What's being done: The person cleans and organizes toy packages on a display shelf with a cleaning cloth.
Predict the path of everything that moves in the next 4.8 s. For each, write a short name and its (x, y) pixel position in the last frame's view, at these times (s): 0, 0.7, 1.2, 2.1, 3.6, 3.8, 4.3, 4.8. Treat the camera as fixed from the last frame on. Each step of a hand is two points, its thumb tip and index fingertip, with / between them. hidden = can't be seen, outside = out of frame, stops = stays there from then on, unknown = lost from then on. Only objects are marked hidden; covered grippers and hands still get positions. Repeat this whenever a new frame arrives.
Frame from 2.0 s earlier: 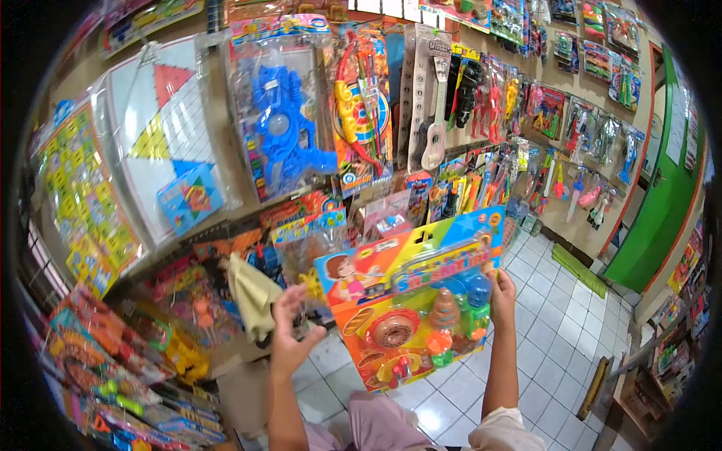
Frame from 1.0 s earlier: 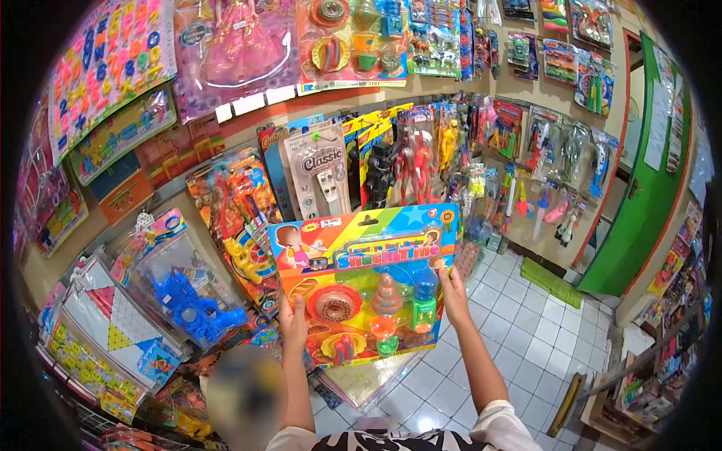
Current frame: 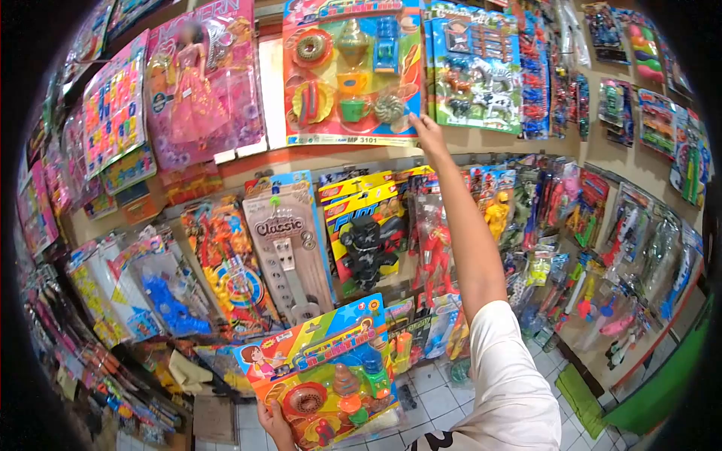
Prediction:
bright Snack Time toy food package: (327, 378) (293, 384) (316, 236) (352, 67) (357, 129) (357, 129) hidden hidden
faded Snack Time toy food package: (352, 68) (361, 59) (521, 82) (558, 286) (483, 301) (438, 315) (291, 432) outside
left hand: (271, 399)/(268, 390) (246, 418)/(246, 412) (213, 237)/(211, 227) (280, 27)/(277, 32) (374, 297)/(355, 277) (355, 328)/(371, 316) outside/(235, 437) outside
right hand: (409, 115)/(407, 118) (444, 104)/(438, 100) (569, 170)/(564, 164) (565, 354)/(562, 351) (561, 354)/(558, 347) (522, 350)/(517, 343) (421, 424)/(412, 410) outside/(292, 449)

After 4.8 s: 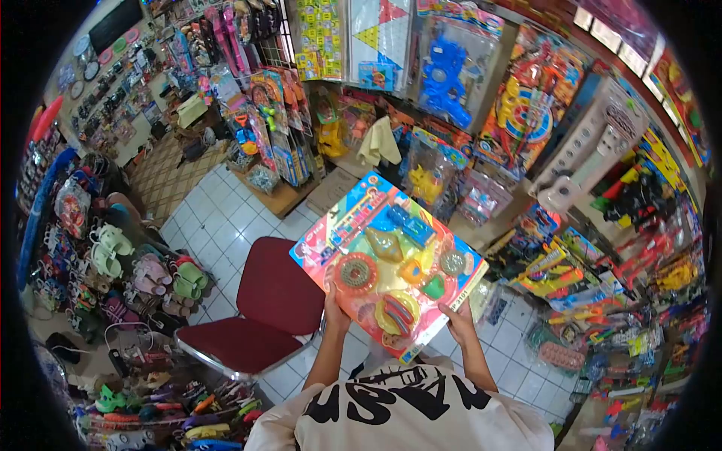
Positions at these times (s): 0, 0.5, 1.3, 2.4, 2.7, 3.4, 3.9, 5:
faded Snack Time toy food package: (387, 265) (406, 228) (385, 281) (341, 271) (340, 270) (340, 275) stops
pale yellow cleaning cloth: (380, 142) (380, 142) (380, 142) (380, 138) (360, 139) (328, 194) (338, 263) (344, 235)
left hand: (330, 281)/(339, 270) (336, 214)/(350, 214) (369, 234)/(363, 234) (370, 147)/(367, 135) (346, 127)/(354, 117) (338, 190)/(341, 190) (333, 246)/(355, 248) (363, 228)/(360, 223)
right hand: (439, 308)/(453, 283) (445, 269)/(458, 258) (386, 327)/(406, 331) (355, 317)/(370, 324) (353, 312)/(366, 314) (338, 303)/(350, 305) (336, 303)/(349, 306) (336, 293)/(351, 298)

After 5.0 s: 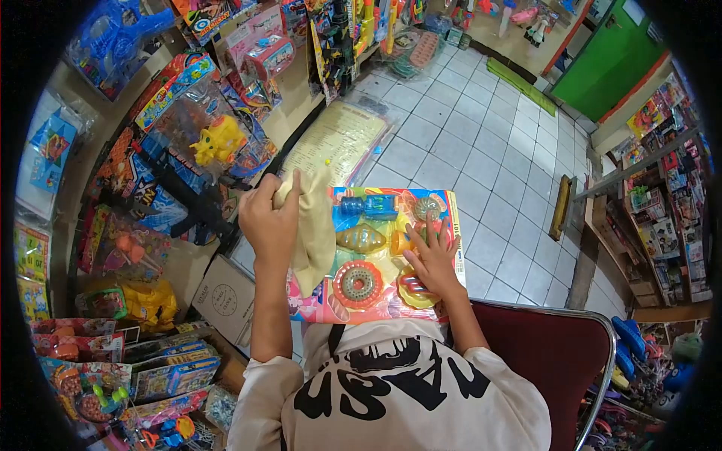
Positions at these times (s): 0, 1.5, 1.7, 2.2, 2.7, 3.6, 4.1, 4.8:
pale yellow cleaning cloth: (309, 225) (334, 227) (319, 223) (329, 222) (328, 221) (323, 223) (326, 221) (319, 221)
left hand: (296, 181)/(284, 190) (377, 253)/(388, 234) (313, 203)/(319, 191) (394, 218)/(397, 190) (370, 199)/(365, 178) (384, 212)/(388, 196) (385, 218)/(384, 199) (357, 194)/(361, 193)
right hand: (404, 254)/(408, 229) (419, 254)/(428, 224) (416, 254)/(427, 224) (416, 253)/(426, 224) (415, 254)/(424, 224) stops

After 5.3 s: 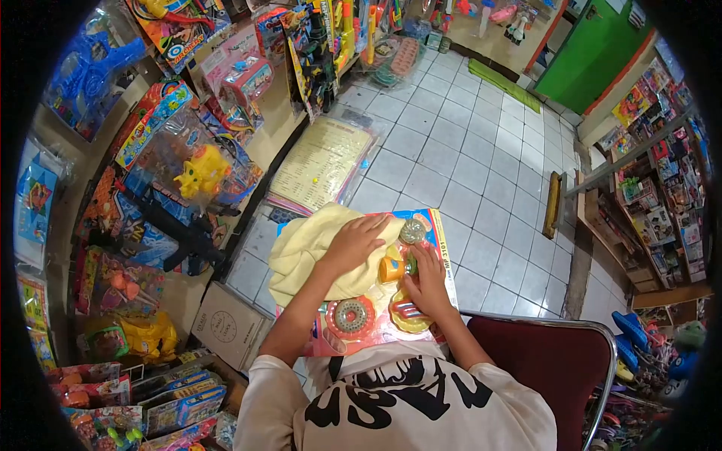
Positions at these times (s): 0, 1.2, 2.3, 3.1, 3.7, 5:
faded Snack Time toy food package: (365, 282) (365, 281) (365, 281) (366, 282) (357, 288) (351, 285)
pale yellow cleaning cloth: (323, 250) (327, 254) (319, 255) (313, 253) (304, 258) (299, 261)
left hand: (382, 244)/(388, 218) (373, 236)/(380, 222) (375, 246)/(376, 224) (370, 218)/(365, 221) (354, 226)/(354, 206) (338, 237)/(340, 232)
right hand: (407, 280)/(414, 249) (405, 279)/(412, 248) (405, 281)/(412, 249) (405, 280)/(411, 249) (397, 283)/(400, 252) (396, 285)/(399, 255)

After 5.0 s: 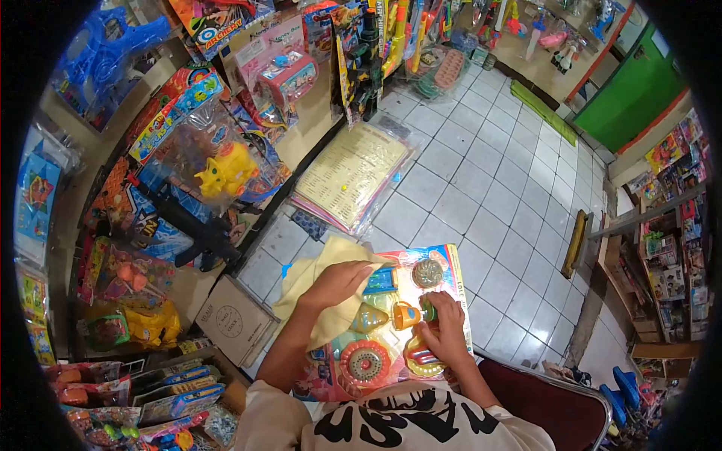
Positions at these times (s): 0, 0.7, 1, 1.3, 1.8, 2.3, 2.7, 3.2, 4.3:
faded Snack Time toy food package: (376, 321) (376, 327) (376, 331) (377, 331) (378, 332) stops
pale yellow cleaning cloth: (324, 290) (320, 294) (316, 302) (308, 308) (303, 307) (315, 304) (307, 307) (313, 309) (298, 311)
left hand: (369, 271)/(371, 264) (360, 303)/(369, 280) (346, 320)/(354, 297) (344, 323)/(348, 299) (337, 328)/(340, 314) (359, 307)/(364, 286) (332, 325)/(335, 315) (347, 324)/(352, 309) (322, 348)/(329, 331)
right hand: (421, 327)/(430, 298) (422, 327)/(430, 299) (422, 328)/(430, 300) (415, 330)/(428, 293) (399, 330)/(413, 296) (399, 330)/(413, 296) (398, 331)/(410, 299) (399, 330)/(411, 299) (399, 334)/(408, 305)

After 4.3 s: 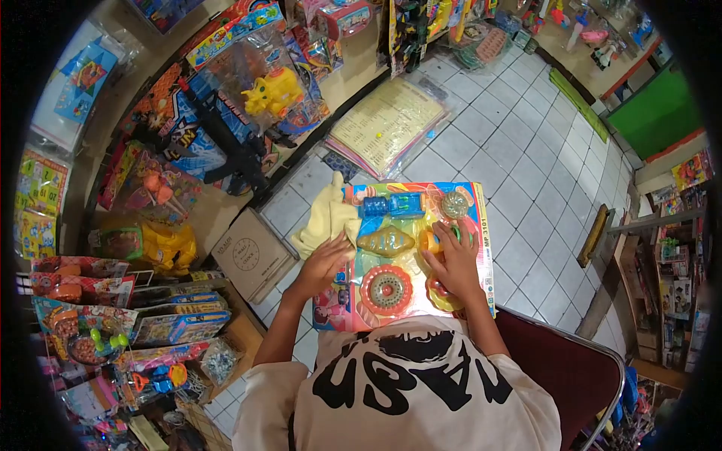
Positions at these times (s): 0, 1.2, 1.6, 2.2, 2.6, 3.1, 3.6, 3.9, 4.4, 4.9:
pale yellow cleaning cloth: (327, 220) (357, 226) (360, 223) (360, 223) (359, 222) (360, 223) (362, 224) (354, 219) (362, 223) (360, 224)
left hand: (345, 261)/(354, 246) (408, 255)/(415, 237) (406, 252)/(420, 233) (418, 247)/(419, 228) (413, 252)/(423, 226) (421, 252)/(421, 225) (415, 255)/(420, 236) (380, 203)/(385, 187) (420, 242)/(422, 224) (406, 226)/(405, 220)
right hand: (425, 254)/(437, 227) (422, 269)/(447, 218) (426, 263)/(455, 215) (426, 261)/(448, 218) stops

